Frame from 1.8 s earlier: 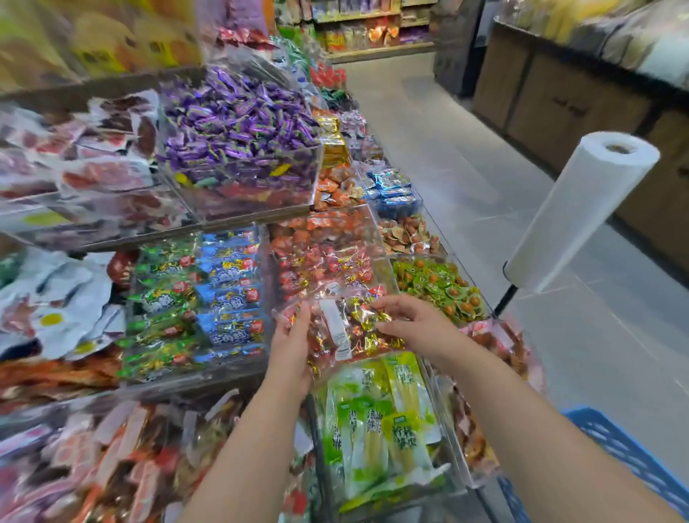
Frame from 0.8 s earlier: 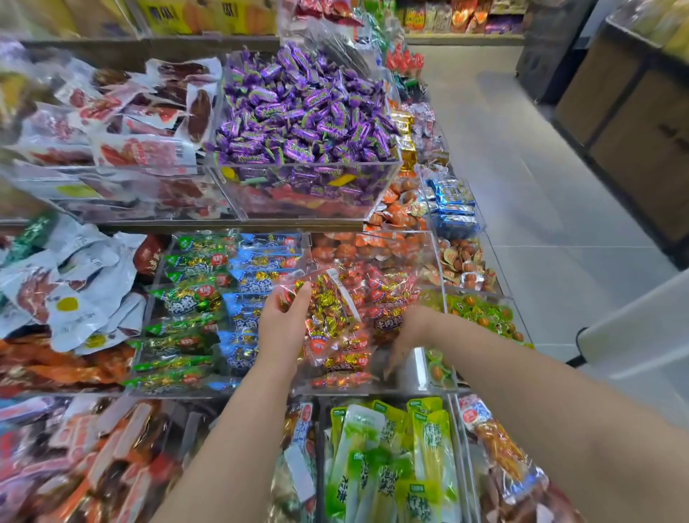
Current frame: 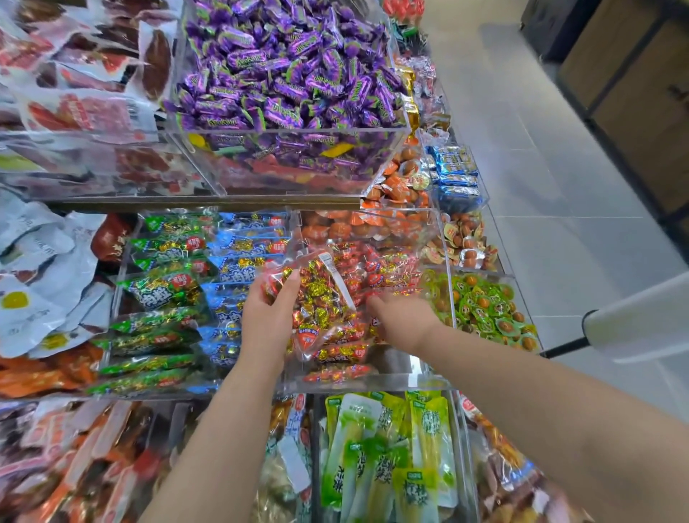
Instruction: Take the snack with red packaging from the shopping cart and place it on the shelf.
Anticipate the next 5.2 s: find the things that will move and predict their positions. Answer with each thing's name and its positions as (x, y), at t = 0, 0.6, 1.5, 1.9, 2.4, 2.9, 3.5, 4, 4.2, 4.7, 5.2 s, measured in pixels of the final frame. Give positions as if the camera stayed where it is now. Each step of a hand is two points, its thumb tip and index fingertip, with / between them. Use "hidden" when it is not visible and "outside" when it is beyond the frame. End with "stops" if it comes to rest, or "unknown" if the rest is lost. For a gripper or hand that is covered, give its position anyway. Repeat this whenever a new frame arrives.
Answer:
red beef snack packet: (318, 299) (323, 300) (398, 311) (384, 341) (395, 320) (391, 314) (390, 315) (402, 346) (402, 346) hidden hidden
red beef snack packet: hidden hidden (327, 330) (333, 325) (342, 316) (333, 304) (333, 302) (343, 296) (369, 308) (394, 328) (389, 336)
left hand: (297, 269)/(278, 267) (303, 265)/(282, 263) (362, 304)/(334, 286) (368, 313)/(353, 294) (372, 295)/(354, 285) (329, 282)/(320, 278) (331, 284)/(321, 276) (314, 278)/(323, 276) (351, 286)/(356, 282) (304, 314)/(264, 263) (294, 311)/(262, 261)
right hand: (385, 323)/(375, 308) (380, 298)/(378, 307) (432, 282)/(408, 292) (395, 316)/(410, 258) (388, 327)/(389, 294) (400, 328)/(385, 311) (396, 330)/(376, 279) (389, 288)/(383, 286) (388, 289)/(383, 277) (418, 334)/(398, 318) (404, 342)/(375, 288)

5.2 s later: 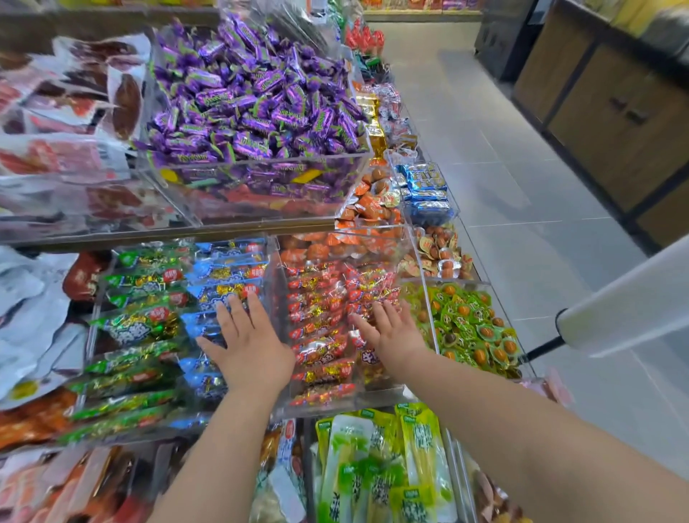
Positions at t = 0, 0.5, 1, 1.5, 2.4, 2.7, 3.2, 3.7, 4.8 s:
left hand: (276, 335)/(241, 288) (273, 332)/(241, 289) (282, 335)/(246, 291) (420, 409)/(427, 410) outside outside outside outside outside
right hand: (389, 356)/(356, 305) (395, 350)/(357, 303) (382, 354)/(362, 301) (449, 412)/(434, 397) outside outside outside outside outside

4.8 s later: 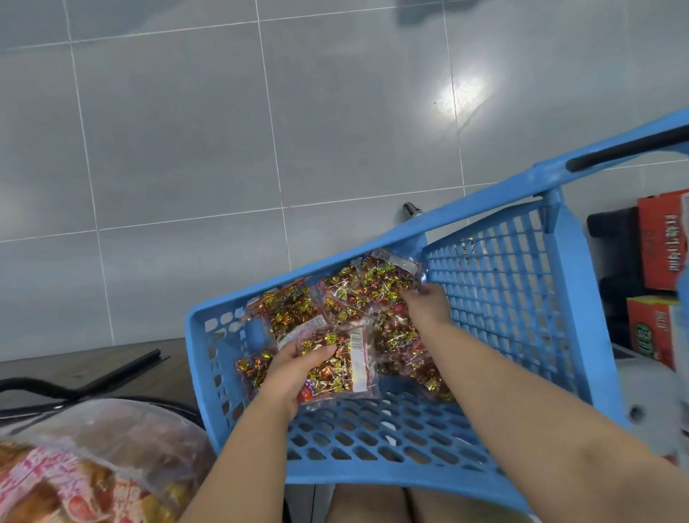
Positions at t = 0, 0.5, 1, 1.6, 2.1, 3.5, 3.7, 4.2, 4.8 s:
red beef snack packet: (335, 367) (317, 367) (317, 380) hidden hidden hidden hidden hidden hidden
red beef snack packet: (385, 280) (380, 285) (335, 357) (330, 369) (316, 411) hidden hidden hidden hidden
red beef snack packet: hidden hidden (402, 327) (390, 330) (420, 359) outside outside outside outside
left hand: (340, 344)/(318, 337) (324, 348)/(292, 341) (301, 320)/(330, 331) (312, 354)/(304, 337) (292, 405)/(278, 387) unknown
right hand: (397, 288)/(413, 288) (377, 277)/(389, 274) (364, 385)/(338, 359) (393, 340)/(404, 305) (434, 381)/(430, 345) unknown

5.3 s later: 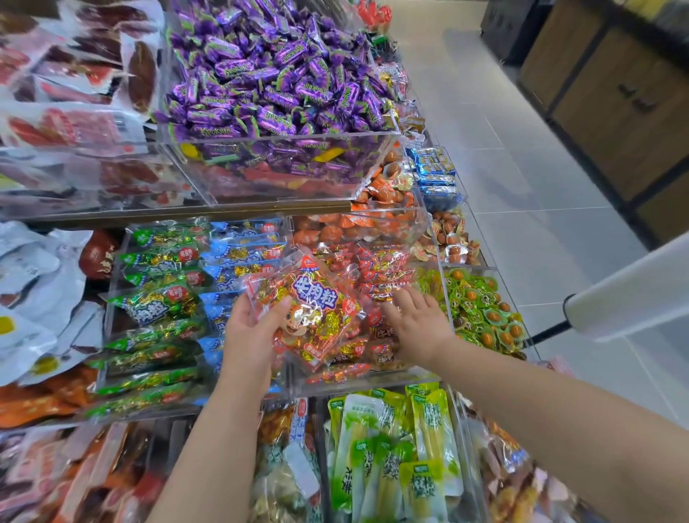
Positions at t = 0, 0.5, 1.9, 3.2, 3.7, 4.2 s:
red beef snack packet: hidden hidden (250, 265) (329, 266) (324, 276) (324, 256)
red beef snack packet: (309, 307) (320, 302) (327, 243) (321, 227) stops
left hand: (290, 295)/(263, 275) (303, 286)/(266, 270) (247, 250)/(218, 245) (288, 248)/(304, 261) (312, 260)/(314, 250) (301, 298)/(286, 253)
right hand: (392, 351)/(384, 305) (363, 315)/(366, 301) (334, 257)/(358, 242) (344, 288)/(340, 266) (338, 282)/(353, 244) (333, 259)/(345, 241)

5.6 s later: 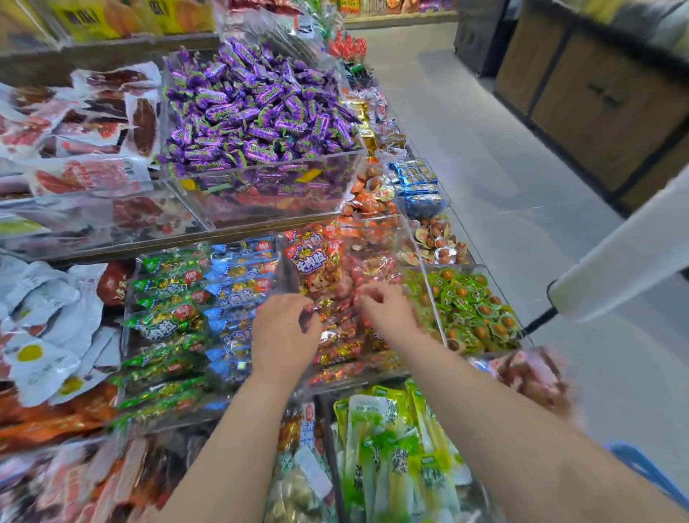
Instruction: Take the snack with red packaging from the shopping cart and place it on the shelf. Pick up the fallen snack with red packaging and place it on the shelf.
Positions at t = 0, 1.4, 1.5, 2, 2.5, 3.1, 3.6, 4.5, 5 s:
left hand: (311, 316)/(308, 315) outside outside outside outside outside outside outside outside
right hand: (358, 294)/(356, 291) outside outside outside outside outside outside outside outside

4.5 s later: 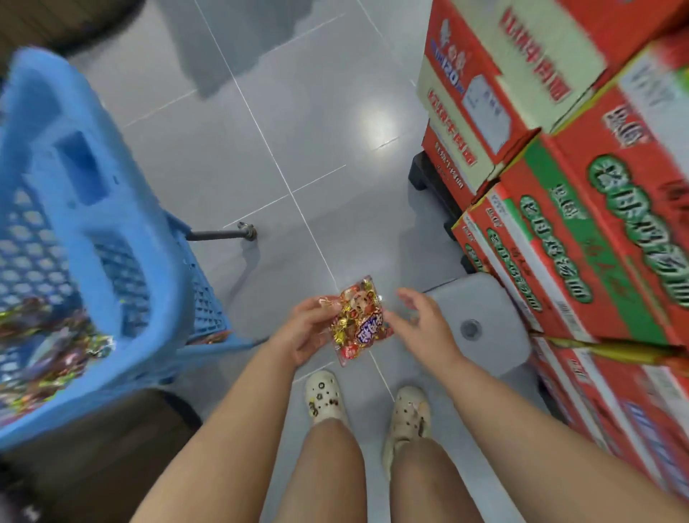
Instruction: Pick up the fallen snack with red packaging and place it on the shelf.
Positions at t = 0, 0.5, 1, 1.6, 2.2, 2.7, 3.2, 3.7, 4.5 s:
red beef snack packet: (357, 317) outside outside outside (16, 355) (9, 361) outside hidden hidden
red beef snack packet: hidden hidden hidden (184, 308) (184, 308) (150, 299) (43, 359) (36, 385) outside
red beef snack packet: hidden hidden hidden hidden hidden hidden hidden (116, 346) outside
left hand: (342, 314)/(343, 305) (22, 440)/(8, 442) outside outside (31, 346)/(39, 343) (11, 351)/(25, 353) outside outside outside
right hand: (382, 313)/(389, 294) (212, 375)/(200, 360) (34, 361)/(5, 378) (117, 304)/(122, 306) (149, 325)/(175, 289) (109, 317)/(134, 279) outside/(13, 337) (102, 346)/(142, 317) outside

